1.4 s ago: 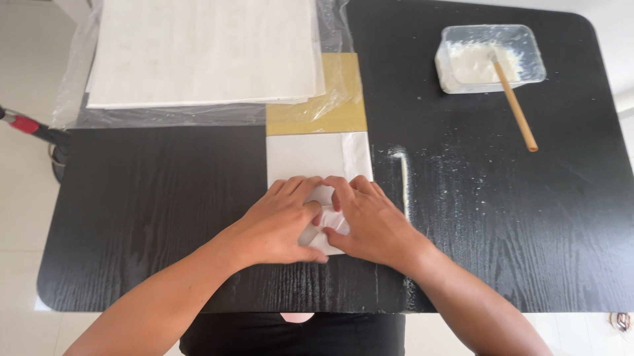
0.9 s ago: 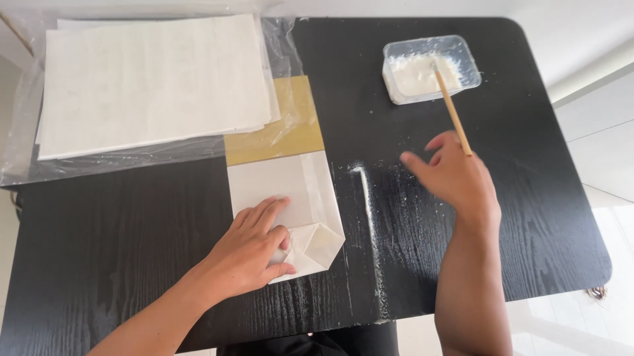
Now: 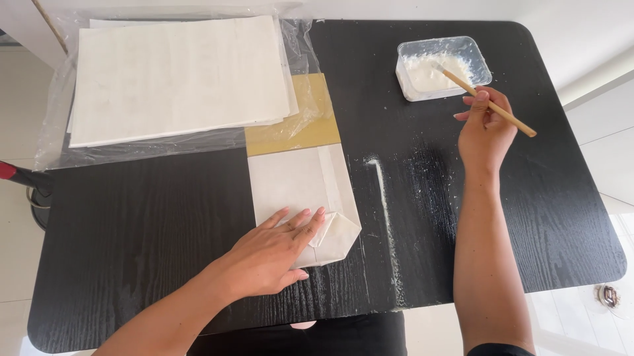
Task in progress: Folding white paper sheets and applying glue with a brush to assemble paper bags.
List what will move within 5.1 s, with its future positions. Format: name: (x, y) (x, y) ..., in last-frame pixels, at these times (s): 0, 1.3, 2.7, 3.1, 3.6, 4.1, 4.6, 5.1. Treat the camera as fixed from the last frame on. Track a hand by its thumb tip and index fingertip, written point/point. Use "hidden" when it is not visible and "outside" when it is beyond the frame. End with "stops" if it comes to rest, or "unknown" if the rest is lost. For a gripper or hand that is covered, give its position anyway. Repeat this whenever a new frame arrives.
wooden-handled glue brush: (487, 102) (457, 246) (445, 326) outside outside outside (438, 336) (432, 340)
white folded paper bag: (301, 202) (305, 214) (307, 234) (310, 239) stops
left hand: (306, 276)/(324, 215) (302, 276)/(298, 283) (323, 323)/(298, 265) (320, 318)/(298, 275) (317, 313)/(298, 277) (324, 314)/(299, 280) (318, 314)/(289, 280) (306, 307)/(283, 279)
right hand: (485, 90)/(474, 90) (441, 243)/(425, 235) (409, 335)/(380, 320) outside/(392, 324) outside outside/(397, 342) (434, 336)/(415, 329) (408, 337)/(392, 332)

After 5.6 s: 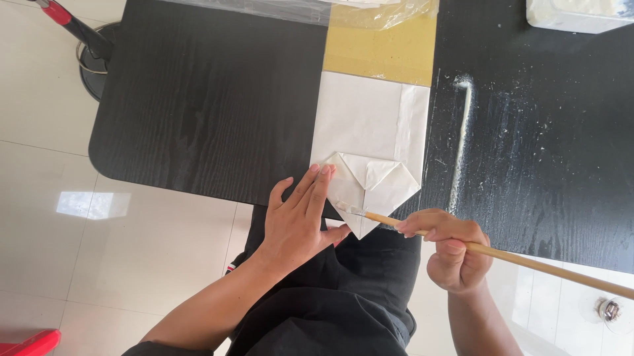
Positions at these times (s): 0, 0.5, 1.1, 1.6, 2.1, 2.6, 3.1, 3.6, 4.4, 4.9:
wooden-handled glue brush: (492, 252) (503, 268) (511, 260) (516, 256) (516, 252) (521, 256) (516, 259) (518, 263) (525, 268) (517, 297)
white folded paper bag: (369, 147) (367, 148) (368, 150) (367, 148) (367, 150) (367, 150) (365, 153) (362, 156) stops
left hand: (352, 218)/(327, 172) (355, 216)/(330, 173) (363, 220)/(333, 173) (347, 230)/(345, 176) (346, 232)/(344, 176) (346, 234)/(344, 177) (348, 226)/(342, 181) (342, 225)/(339, 184) (343, 221)/(339, 184) (342, 217)/(338, 185)
right hand: (457, 242)/(434, 237) (481, 264)/(455, 262) (492, 258)/(468, 258) (488, 253)/(458, 250) (484, 248)/(457, 248) (503, 257)/(492, 256) (490, 253)/(469, 248) (487, 256)/(461, 254) (509, 269)/(496, 268) (463, 285)/(467, 267)

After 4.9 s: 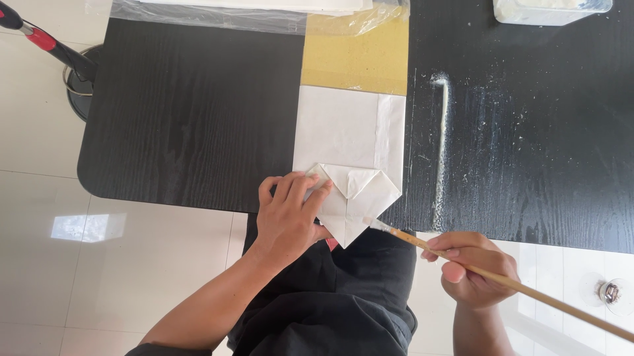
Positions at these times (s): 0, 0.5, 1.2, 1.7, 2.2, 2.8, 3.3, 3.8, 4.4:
wooden-handled glue brush: (505, 281) (509, 289) (480, 300) (510, 266) (502, 273) (499, 268) (504, 250) (492, 256) (483, 246)
left hand: (335, 218)/(327, 186) (335, 218)/(327, 186) (337, 222)/(328, 186) (353, 223)/(334, 184) (347, 223)/(330, 187) (343, 230)/(327, 187) (345, 221)/(329, 185) stops
right hand: (453, 274)/(456, 256) (446, 284)/(453, 260) (425, 291)/(439, 266) (478, 253)/(468, 243) (430, 245)/(429, 241) (439, 248)/(436, 244) (440, 241)/(437, 239) (411, 242)/(405, 243) (404, 229)/(399, 230)

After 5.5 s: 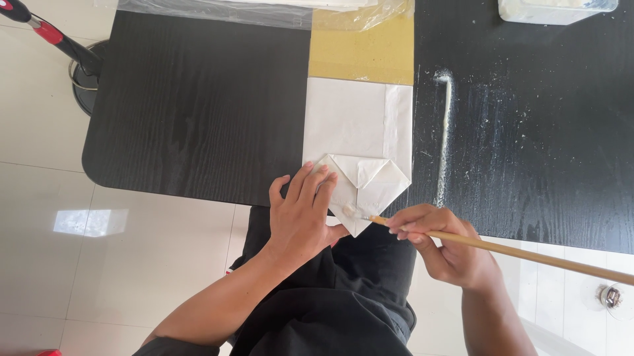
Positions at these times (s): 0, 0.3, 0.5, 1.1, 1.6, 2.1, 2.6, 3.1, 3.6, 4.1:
wooden-handled glue brush: (492, 246) (502, 248) (500, 248) (502, 240) (500, 232) (504, 226) (513, 223) (504, 239) (511, 243) (511, 256)
left hand: (353, 218)/(332, 179) (353, 216)/(332, 179) (352, 216)/(334, 178) (350, 216)/(336, 177) (349, 215)/(336, 177) (351, 218)/(332, 179) (347, 215)/(332, 180) (341, 217)/(327, 184) (334, 210)/(325, 188) (328, 219)/(324, 190)
right hand: (417, 234)/(413, 231) (439, 248)/(431, 247) (417, 231)/(410, 230) (417, 222)/(409, 224) (415, 218)/(406, 222) (426, 220)/(420, 220) (443, 228)/(434, 226) (440, 231)/(433, 226) (440, 238)/(432, 239) (437, 240)/(430, 236)

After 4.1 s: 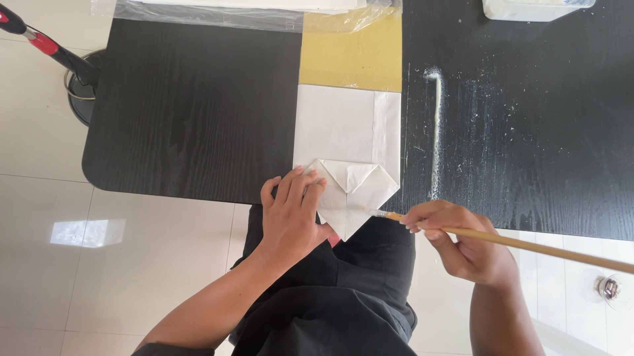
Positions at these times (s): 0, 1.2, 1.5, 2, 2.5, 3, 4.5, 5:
wooden-handled glue brush: (503, 240) (482, 218) (485, 234) (480, 237) (479, 228) (473, 232) (481, 246) (475, 240)
left hand: (326, 216)/(321, 186) (335, 215)/(323, 185) (337, 219)/(324, 185) (339, 220)/(324, 185) (338, 219)/(324, 185) (337, 219)/(325, 183) (346, 220)/(322, 183) (331, 222)/(323, 184)
right hand: (432, 229)/(425, 226) (402, 229)/(396, 235) (399, 222)/(393, 226) (407, 224)/(400, 224) (416, 224)/(410, 227) (394, 227)/(388, 231) (410, 249)/(406, 249) (396, 228)/(393, 226)

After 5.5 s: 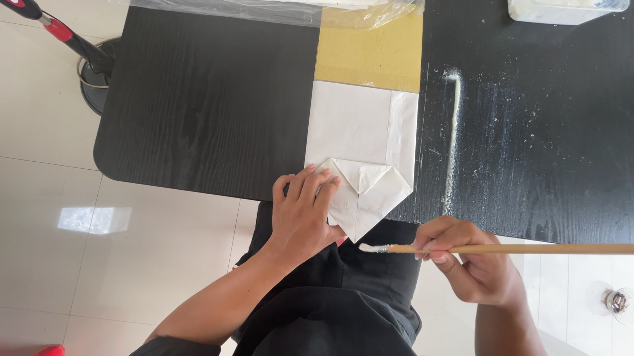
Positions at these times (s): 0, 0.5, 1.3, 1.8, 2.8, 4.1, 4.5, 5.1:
wooden-handled glue brush: (500, 248) (499, 242) (505, 233) (513, 235) (522, 232) (617, 22) stops
white folded paper bag: (361, 154) (361, 154) (361, 155) (361, 155) (360, 156) (368, 140) (366, 140) (363, 145)
left hand: (338, 211)/(335, 184) (329, 208)/(335, 182) (331, 207)/(338, 182) (329, 200)/(336, 183) (332, 200)/(335, 184) (378, 209)/(349, 155) (378, 208)/(354, 152) (361, 184)/(359, 150)
right hand: (438, 251)/(432, 249) (425, 238)/(421, 237) (431, 233)/(426, 235) (443, 236)/(436, 237) (462, 230)/(458, 231) (586, 8)/outside (495, 124)/(531, 106) (369, 211)/(386, 162)

